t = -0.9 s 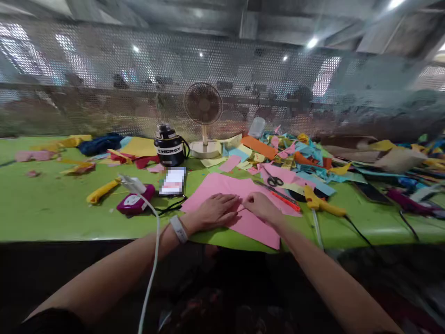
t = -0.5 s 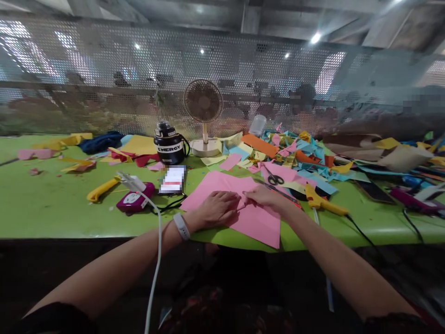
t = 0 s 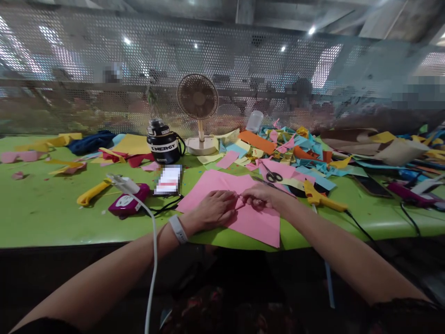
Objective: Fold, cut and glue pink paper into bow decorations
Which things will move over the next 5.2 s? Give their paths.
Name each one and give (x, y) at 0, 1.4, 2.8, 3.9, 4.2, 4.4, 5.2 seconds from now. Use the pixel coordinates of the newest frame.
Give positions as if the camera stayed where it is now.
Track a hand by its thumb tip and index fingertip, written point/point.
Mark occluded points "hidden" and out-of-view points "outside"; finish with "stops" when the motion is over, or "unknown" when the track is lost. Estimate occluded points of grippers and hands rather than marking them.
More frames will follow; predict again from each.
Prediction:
pink paper bow: (239, 201) (240, 201) (238, 162) (238, 167) (238, 167) (237, 168) (235, 164)
left hand: (235, 213)/(237, 205) (239, 217)/(241, 199) (235, 166)/(235, 171) (237, 171)/(238, 172) (236, 169)/(240, 171) (233, 166)/(234, 175) (234, 170)/(234, 175)
right hand: (241, 196)/(244, 201) (239, 202)/(246, 202) (246, 159)/(246, 168) (238, 167)/(243, 174) (238, 167)/(244, 174) (238, 168)/(244, 175) (242, 166)/(246, 172)

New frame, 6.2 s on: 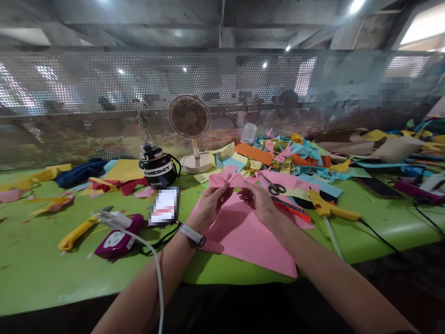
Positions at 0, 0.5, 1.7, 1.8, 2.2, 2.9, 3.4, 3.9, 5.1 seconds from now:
left hand: (230, 185)/(227, 185) (225, 185)/(217, 187) (230, 187)/(228, 188) (231, 186)/(230, 187) (231, 187)/(231, 189) (234, 193)/(231, 193) (235, 194)/(234, 193) stops
right hand: (245, 182)/(242, 189) (241, 195)/(234, 178) (232, 197)/(235, 204) (234, 194)/(236, 202) (235, 194)/(238, 203) (234, 195)/(240, 203) stops

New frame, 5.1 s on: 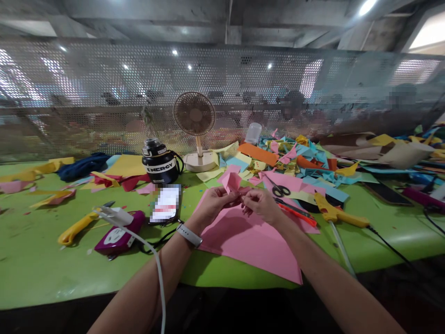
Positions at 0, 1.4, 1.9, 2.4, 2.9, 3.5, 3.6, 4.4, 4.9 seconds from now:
left hand: (241, 194)/(239, 196) (240, 191)/(234, 188) (233, 189)/(228, 189) (235, 191)/(229, 192) (232, 193)/(227, 192) (234, 191)/(225, 194) (237, 191)/(228, 193) (240, 190)/(234, 183) (236, 188)/(227, 184)
right hand: (238, 199)/(243, 207) (237, 191)/(239, 197) (238, 193)/(239, 197) (242, 195)/(240, 198) (242, 196)/(239, 195) (238, 191)/(243, 202) (239, 188)/(242, 200) (246, 183)/(245, 196) (238, 191)/(241, 203)

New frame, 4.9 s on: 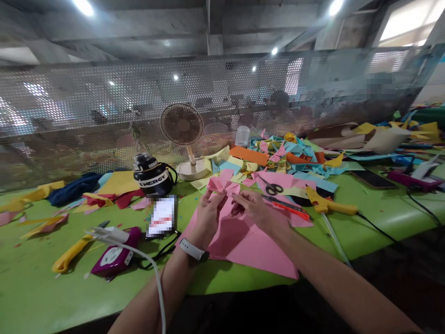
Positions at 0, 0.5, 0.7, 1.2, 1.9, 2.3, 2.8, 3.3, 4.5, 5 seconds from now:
pink paper bow: (224, 187) (224, 186) (227, 189) (229, 193) (233, 196) (231, 200) (227, 198) (229, 196) (233, 199) (231, 199)
left hand: (228, 192)/(219, 189) (224, 190)/(213, 181) (228, 191)/(220, 183) (231, 193)/(227, 185) (235, 202)/(232, 191) (231, 205)/(235, 199) (229, 200)/(222, 180) (221, 192)/(223, 189) (226, 200)/(228, 200) (227, 201)/(228, 205)
right hand: (230, 195)/(234, 206) (233, 195)/(237, 207) (241, 188)/(241, 201) (229, 200)/(236, 211) (250, 183)/(244, 187) (232, 203)/(234, 207) (238, 198)/(238, 201) (241, 196)/(239, 199) (234, 200)/(232, 197) (233, 198)/(233, 205)

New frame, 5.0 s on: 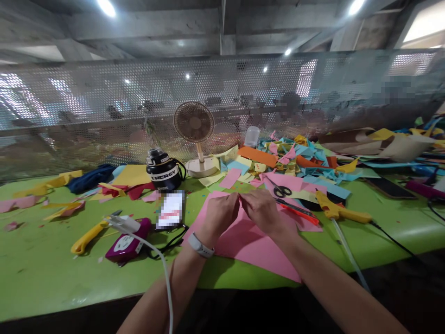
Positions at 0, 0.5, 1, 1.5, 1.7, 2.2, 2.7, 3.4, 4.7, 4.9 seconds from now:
pink paper bow: (239, 198) (239, 198) (242, 201) (234, 215) (230, 216) (236, 198) (237, 203) (233, 204) stops
left hand: (235, 200)/(235, 204) (235, 200)/(235, 204) (242, 198)/(244, 200) (245, 206)/(241, 214) (241, 209)/(241, 209) (206, 176)/(210, 179) (228, 198)/(220, 207) (209, 182)/(210, 190) (273, 238)/(273, 228) (275, 249)/(277, 225)
right hand: (242, 197)/(241, 204) (243, 198)/(242, 205) (251, 191)/(244, 189) (241, 211)/(239, 208) (240, 206)/(241, 206) (244, 192)/(247, 193) (243, 195)/(246, 198) (255, 187)/(251, 187) (258, 191)/(258, 190) (240, 200)/(236, 194)

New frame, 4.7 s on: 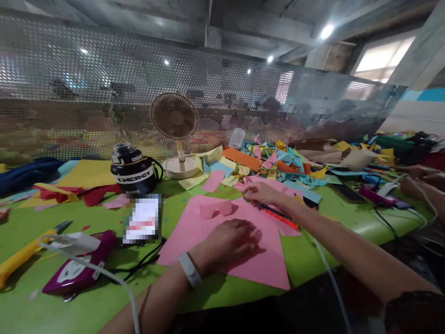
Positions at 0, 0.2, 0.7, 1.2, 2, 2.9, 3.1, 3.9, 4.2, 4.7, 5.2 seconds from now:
pink paper bow: (216, 210) (216, 210) (222, 186) stops
small pink paper sheet: hidden hidden hidden (241, 234) (241, 234) (220, 208) (221, 212) (239, 231) (234, 225) (226, 232) (225, 235)
left hand: (259, 247)/(258, 234) (261, 258)/(262, 231) (263, 263)/(265, 232) (261, 263)/(253, 218) (258, 253)/(248, 215) (214, 197)/(212, 199) (218, 201)/(216, 199) (226, 232)/(224, 240) (219, 226)/(210, 237) (219, 224)/(209, 233) (227, 246)/(226, 224)
right hand: (243, 196)/(243, 195) (225, 205)/(221, 199) (230, 189)/(233, 193) (247, 197)/(245, 193) (254, 221)/(252, 203) (242, 244)/(235, 243) (250, 236)/(240, 231) (251, 233)/(255, 241) (249, 226)/(241, 210) (233, 251)/(227, 225) (232, 253)/(226, 226)

